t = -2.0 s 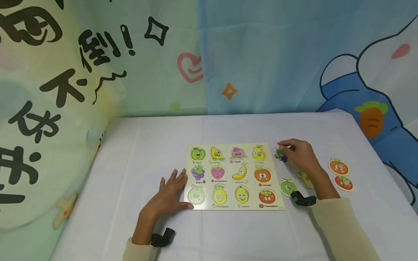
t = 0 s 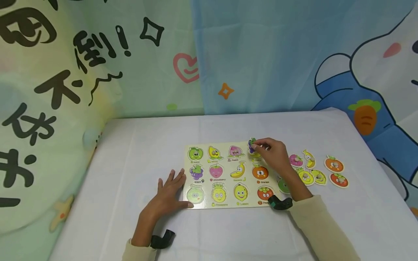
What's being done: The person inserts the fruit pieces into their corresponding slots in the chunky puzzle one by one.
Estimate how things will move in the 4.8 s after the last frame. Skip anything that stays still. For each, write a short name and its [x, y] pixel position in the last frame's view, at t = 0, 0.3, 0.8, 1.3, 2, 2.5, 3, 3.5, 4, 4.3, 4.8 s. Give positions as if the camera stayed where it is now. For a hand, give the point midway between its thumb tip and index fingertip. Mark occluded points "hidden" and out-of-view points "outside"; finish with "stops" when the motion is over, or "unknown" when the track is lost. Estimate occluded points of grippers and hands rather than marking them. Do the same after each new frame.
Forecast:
purple grape puzzle piece: [252, 146] [245, 147] [226, 150] [209, 163] [199, 170] stops
right hand: [260, 144] [253, 145] [235, 149] [218, 161] [208, 168] [204, 170] [204, 170] [204, 169] [205, 168] [207, 168] [223, 154]

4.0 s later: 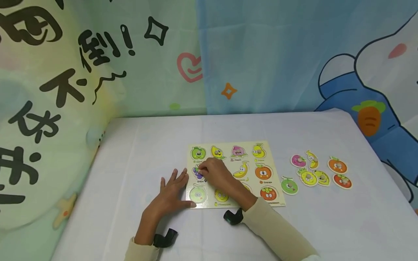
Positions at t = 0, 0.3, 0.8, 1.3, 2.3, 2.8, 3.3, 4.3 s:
pink strawberry puzzle piece: [298, 161] [298, 161] [298, 161] [298, 161] [298, 161] [298, 161] [298, 161] [277, 153]
right hand: [208, 168] [209, 167] [226, 154] [246, 146] [296, 144] [306, 152] [303, 158] [282, 148]

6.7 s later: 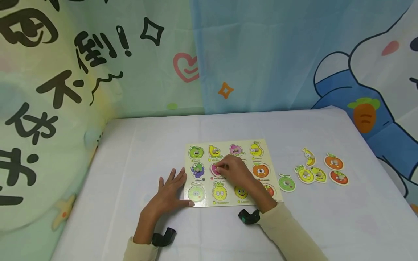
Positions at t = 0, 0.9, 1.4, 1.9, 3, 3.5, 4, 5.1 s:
right hand: [224, 166] [223, 167] [227, 162] [240, 154] [284, 147] [307, 150] [320, 154] [310, 151]

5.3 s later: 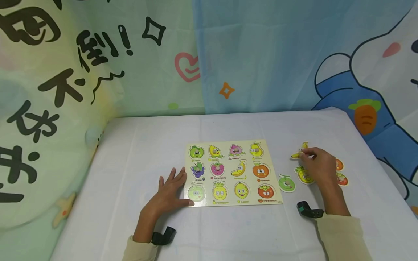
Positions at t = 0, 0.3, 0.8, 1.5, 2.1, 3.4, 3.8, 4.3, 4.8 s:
yellow banana puzzle piece: [301, 152] [291, 152] [264, 157] [242, 166] stops
right hand: [307, 152] [296, 153] [270, 158] [250, 166] [247, 168] [254, 161] [268, 153] [293, 146] [315, 148]

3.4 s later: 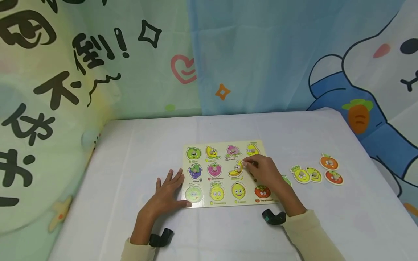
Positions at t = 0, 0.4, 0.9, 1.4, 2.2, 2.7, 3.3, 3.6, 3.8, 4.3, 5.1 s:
orange fruit puzzle piece: [329, 162] [329, 162] [329, 162] [329, 162] [329, 162] [329, 162] [328, 162] [327, 161] [327, 159] [319, 154] [287, 153]
right hand: [250, 161] [264, 153] [288, 146] [310, 147] [343, 154] [342, 159] [334, 160] [333, 159] [333, 157] [325, 153] [293, 153]

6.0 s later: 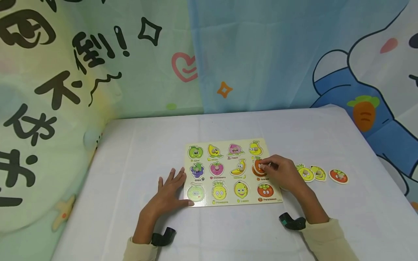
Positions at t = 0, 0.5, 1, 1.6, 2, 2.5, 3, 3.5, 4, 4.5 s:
green melon puzzle piece: [286, 183] [286, 183] [286, 183] [286, 183] [286, 183] [286, 183] [286, 183] [286, 182] [289, 179] [267, 174]
right hand: [267, 164] [267, 166] [266, 167] [269, 163] [281, 155] [290, 156] [295, 171] [292, 179] [294, 176] [274, 172]

